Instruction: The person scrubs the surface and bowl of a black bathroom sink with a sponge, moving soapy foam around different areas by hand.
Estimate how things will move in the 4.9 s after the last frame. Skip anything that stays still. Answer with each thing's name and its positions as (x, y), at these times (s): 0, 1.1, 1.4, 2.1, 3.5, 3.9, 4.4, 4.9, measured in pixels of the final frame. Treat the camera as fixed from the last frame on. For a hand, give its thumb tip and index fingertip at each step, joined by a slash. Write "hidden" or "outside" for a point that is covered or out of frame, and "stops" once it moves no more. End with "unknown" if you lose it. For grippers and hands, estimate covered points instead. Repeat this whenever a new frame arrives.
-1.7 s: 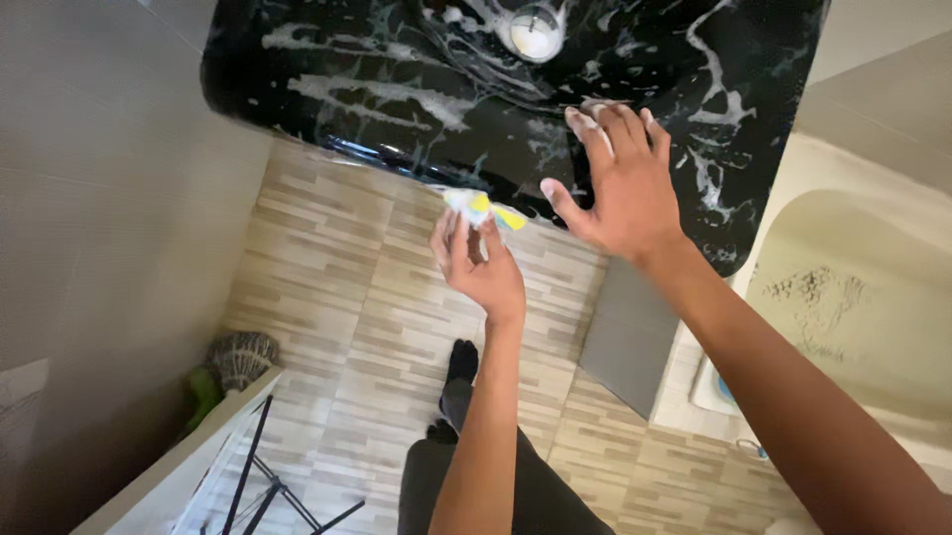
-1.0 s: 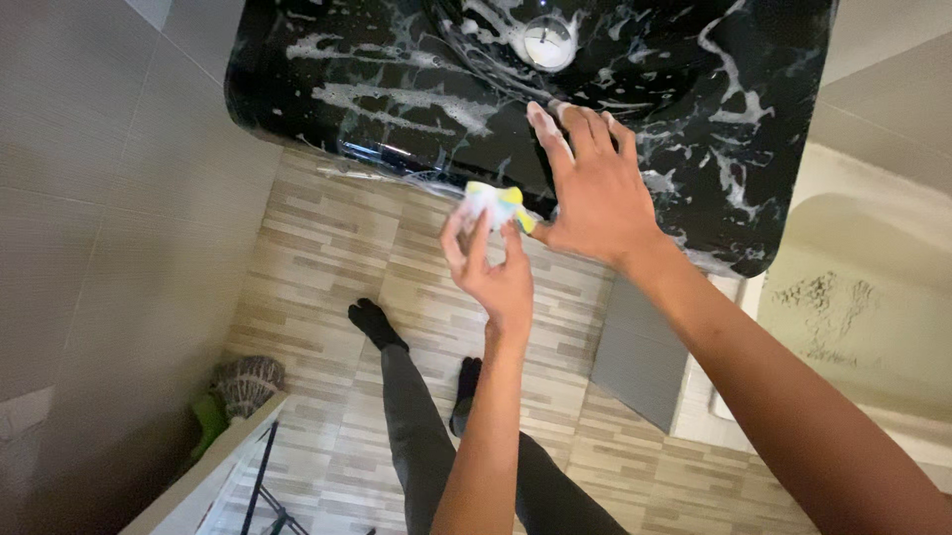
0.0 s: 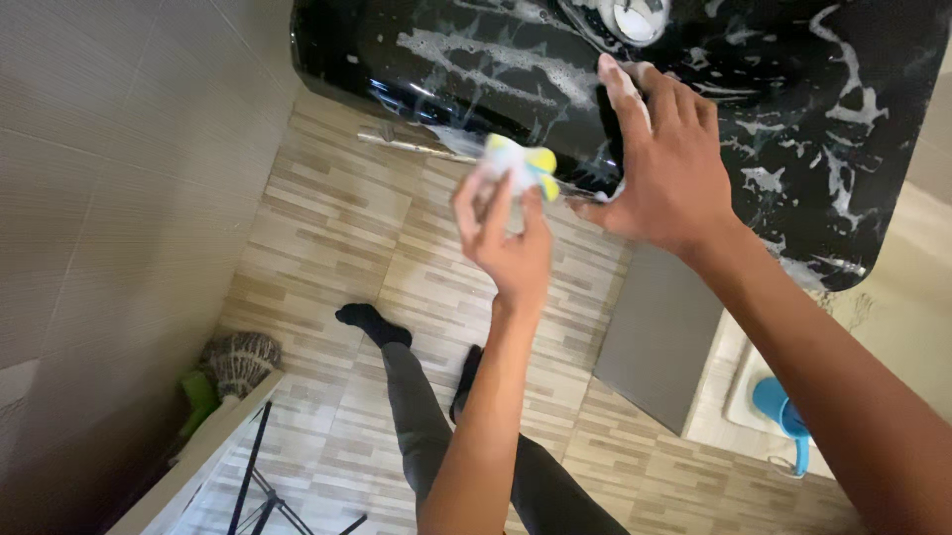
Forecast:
soapy yellow and green sponge: (521, 165) (511, 166) (447, 150) (476, 148) (437, 120) (405, 110) (448, 121) (392, 110)
left hand: (530, 192)/(514, 170) (515, 188)/(505, 170) (460, 170)/(434, 151) (485, 168)/(468, 147) (455, 138)/(425, 117) (421, 120)/(391, 107) (458, 139)/(435, 123) (387, 117)/(378, 104)
right hand: (577, 203)/(609, 58) (550, 193)/(590, 40) (546, 194)/(588, 37) (534, 180)/(572, 13) (497, 155)/outside (498, 156)/outside (534, 159)/(521, 2) (557, 175)/(548, 32)

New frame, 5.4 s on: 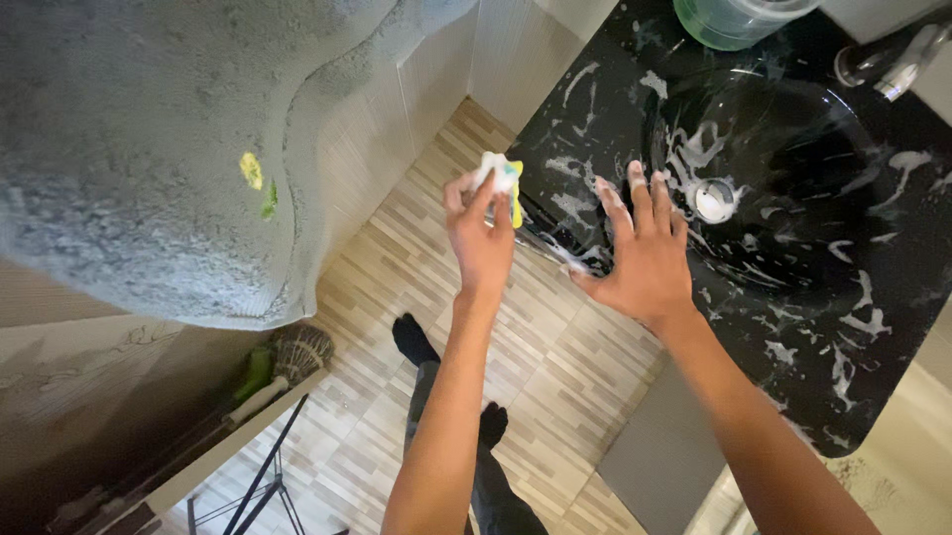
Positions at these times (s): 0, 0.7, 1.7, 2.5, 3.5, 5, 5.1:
soapy yellow and green sponge: (503, 181) (538, 139) (565, 134) (494, 186) (487, 189) (583, 230) (621, 240)
left hand: (503, 198)/(496, 168) (539, 164)/(540, 134) (562, 148)/(569, 118) (488, 179)/(498, 206) (482, 179)/(496, 189) (600, 243)/(575, 212) (634, 255)/(617, 214)
right hand: (576, 275)/(605, 182) (567, 269)/(599, 175) (577, 263)/(610, 171) (564, 254)/(614, 172) (563, 258)/(615, 178) (693, 361)/(736, 287) (698, 362)/(741, 291)

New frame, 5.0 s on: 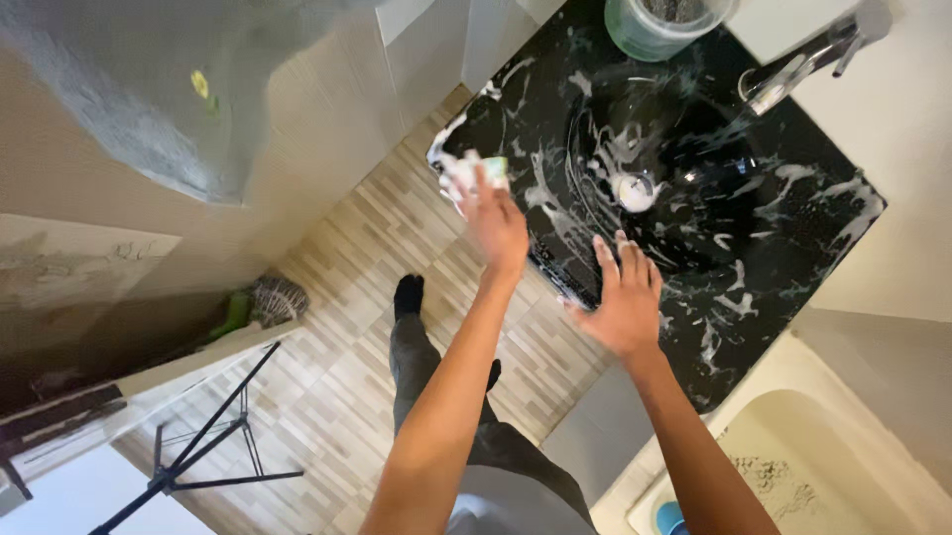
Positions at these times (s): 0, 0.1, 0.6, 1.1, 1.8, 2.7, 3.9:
soapy yellow and green sponge: (483, 177) (514, 189) (529, 192) (558, 223) (578, 200) (617, 259) (606, 232)
left hand: (499, 192)/(476, 160) (525, 205)/(511, 165) (536, 210)/(534, 171) (560, 238)/(567, 201) (579, 216)/(582, 179) (617, 274)/(626, 239) (601, 250)/(624, 217)
right hand: (565, 303)/(600, 236) (571, 305)/(604, 240) (566, 303)/(616, 232) (566, 294)/(622, 224) (565, 294)/(625, 222) (682, 350)/(725, 311) (610, 268)/(655, 248)

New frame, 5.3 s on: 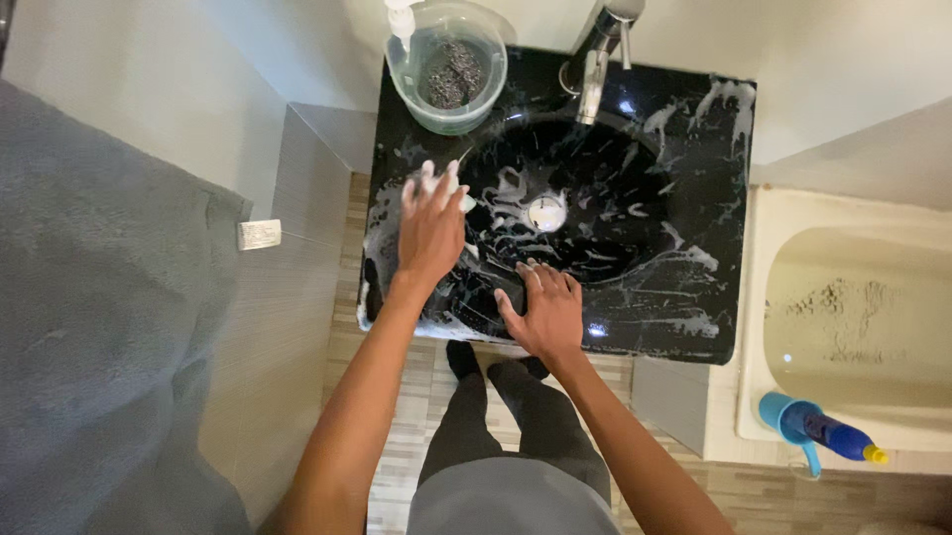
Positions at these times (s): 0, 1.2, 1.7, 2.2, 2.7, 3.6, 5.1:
soapy yellow and green sponge: (451, 195) (519, 200) (536, 236) (580, 235) (576, 224) (581, 246) (590, 225)
left hand: (462, 210)/(465, 187) (517, 209)/(515, 203) (540, 245)/(534, 244) (585, 237)/(582, 230) (570, 201)/(554, 189) (582, 257)/(574, 241) (588, 232)/(587, 222)
right hand: (501, 293)/(522, 265) (616, 300)/(634, 261) (619, 297)/(638, 259) (621, 295)/(641, 261) (623, 294)/(643, 261) stops

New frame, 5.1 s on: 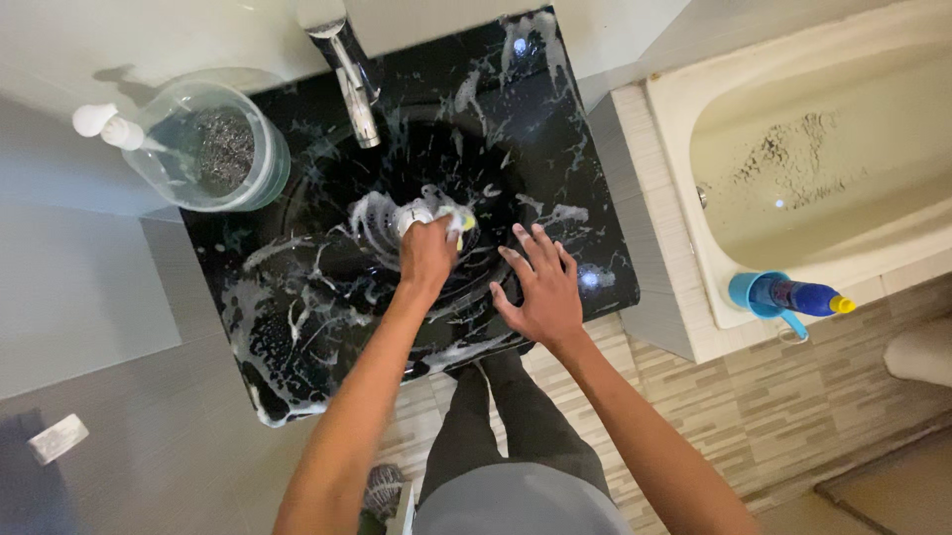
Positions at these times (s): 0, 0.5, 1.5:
soapy yellow and green sponge: (457, 221) (505, 214) (589, 202)
left hand: (456, 230)/(453, 218) (505, 235)/(501, 210) (503, 288)/(497, 266)
right hand: (496, 286)/(504, 249) (529, 272)/(556, 232) (574, 226)/(582, 191)

